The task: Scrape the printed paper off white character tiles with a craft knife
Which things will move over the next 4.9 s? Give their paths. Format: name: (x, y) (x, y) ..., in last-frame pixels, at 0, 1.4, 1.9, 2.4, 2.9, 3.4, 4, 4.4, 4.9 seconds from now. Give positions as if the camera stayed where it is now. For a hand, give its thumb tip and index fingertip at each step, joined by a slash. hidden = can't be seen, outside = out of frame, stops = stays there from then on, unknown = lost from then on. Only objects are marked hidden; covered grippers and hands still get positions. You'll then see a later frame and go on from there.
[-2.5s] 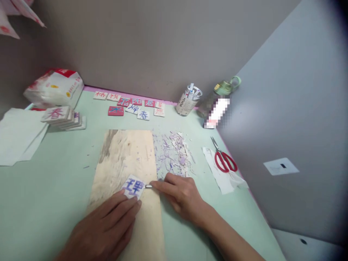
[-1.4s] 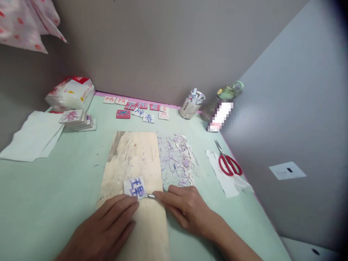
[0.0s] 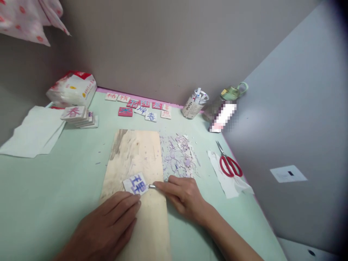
left hand: (132, 220)/(140, 206) (136, 194)/(135, 165) (137, 195)/(135, 166) (133, 192)/(137, 165) (133, 193)/(138, 165) (132, 194)/(140, 167) (141, 199)/(133, 171) (138, 191)/(133, 177) (138, 191)/(133, 175)
right hand: (166, 189)/(155, 185) (164, 192)/(155, 186) (162, 192)/(153, 185) (165, 192)/(155, 187) (162, 193)/(154, 187) (164, 193)/(155, 188) (162, 201)/(153, 189) stops

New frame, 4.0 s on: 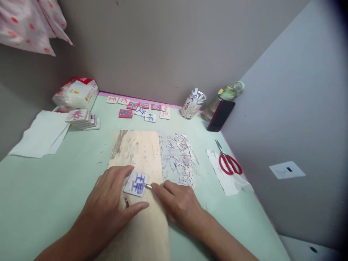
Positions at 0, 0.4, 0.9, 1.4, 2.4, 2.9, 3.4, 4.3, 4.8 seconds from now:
white tile with blue character: (136, 183) (137, 184) (136, 183) (136, 183) (141, 186) (140, 186) stops
metal craft knife: (149, 187) (151, 187) (149, 185) (150, 184) (157, 192) (157, 191) (155, 190) (171, 185) (173, 169)
white paper tissue: (41, 134) (41, 134) (41, 134) (41, 134) (41, 134) (41, 134) (41, 134) (41, 134) (48, 127)
left hand: (141, 196)/(133, 169) (138, 188)/(133, 174) (138, 188)/(134, 173) (138, 188)/(135, 167) (133, 192)/(139, 169) (132, 192)/(139, 170) (132, 193)/(134, 165) (127, 196)/(137, 168) (53, 138)/(47, 127)
right hand: (161, 197)/(152, 186) (163, 197)/(154, 186) (162, 196)/(153, 185) (163, 195)/(153, 184) (169, 200)/(160, 200) (168, 195)/(158, 192) (167, 193)/(157, 192) (176, 185)/(169, 185) (177, 173)/(171, 172)

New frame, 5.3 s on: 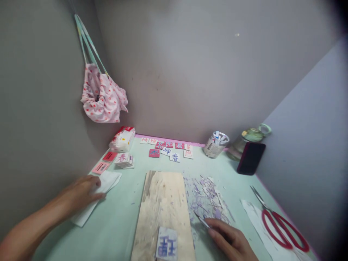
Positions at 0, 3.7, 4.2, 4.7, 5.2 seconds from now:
metal craft knife: (204, 223) (204, 236) (206, 238) (202, 241) (200, 237)
right hand: (208, 227)/(201, 224) (211, 242)/(200, 239) (211, 243)/(201, 240) (209, 246)/(199, 245) (203, 250)/(199, 237)

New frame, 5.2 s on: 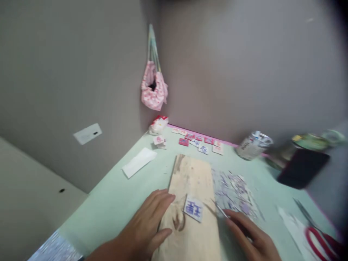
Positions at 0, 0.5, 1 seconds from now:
left hand: (165, 225)/(173, 198) (141, 228)/(143, 204) (175, 207)/(183, 173)

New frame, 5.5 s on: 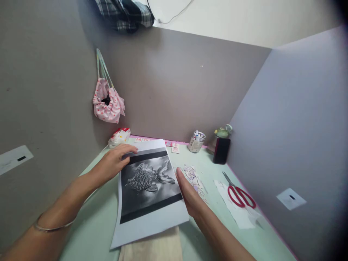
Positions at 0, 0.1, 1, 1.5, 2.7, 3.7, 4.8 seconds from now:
stack of printed sheets: (148, 194) (148, 192) (152, 174) (145, 182) (135, 172) (147, 177) (143, 176)
sheet with fish picture: (148, 187) (148, 185) (152, 171) (155, 173) (192, 156) hidden hidden
sheet with car drawing: hidden hidden hidden hidden (139, 169) (149, 177) (193, 163)
left hand: (133, 156)/(137, 153) (132, 154)/(137, 151) (132, 168)/(137, 166) (133, 171)/(137, 170) (124, 166)/(128, 161) (135, 170)/(135, 164) (129, 166)/(132, 162)
right hand: (175, 167)/(161, 171) (170, 173)/(164, 173) (174, 173)/(173, 166) (176, 172)/(174, 170) (205, 161)/(203, 160) (173, 172)/(170, 170) (208, 162)/(207, 162)

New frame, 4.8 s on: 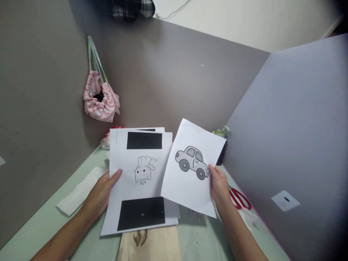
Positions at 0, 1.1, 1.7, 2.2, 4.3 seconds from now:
stack of printed sheets: (140, 181) (131, 184) (126, 187) (124, 191) (142, 178)
sheet with car drawing: (192, 165) (177, 181) (166, 191) (162, 194) (228, 191)
left hand: (125, 170)/(128, 165) (128, 174)/(128, 168) (128, 173)/(130, 169) (132, 178)/(131, 170) (122, 165)/(125, 157)
right hand: (208, 165)/(206, 165) (193, 168)/(190, 168) (184, 172)/(184, 177) (180, 173)/(178, 171) (201, 168)/(200, 173)

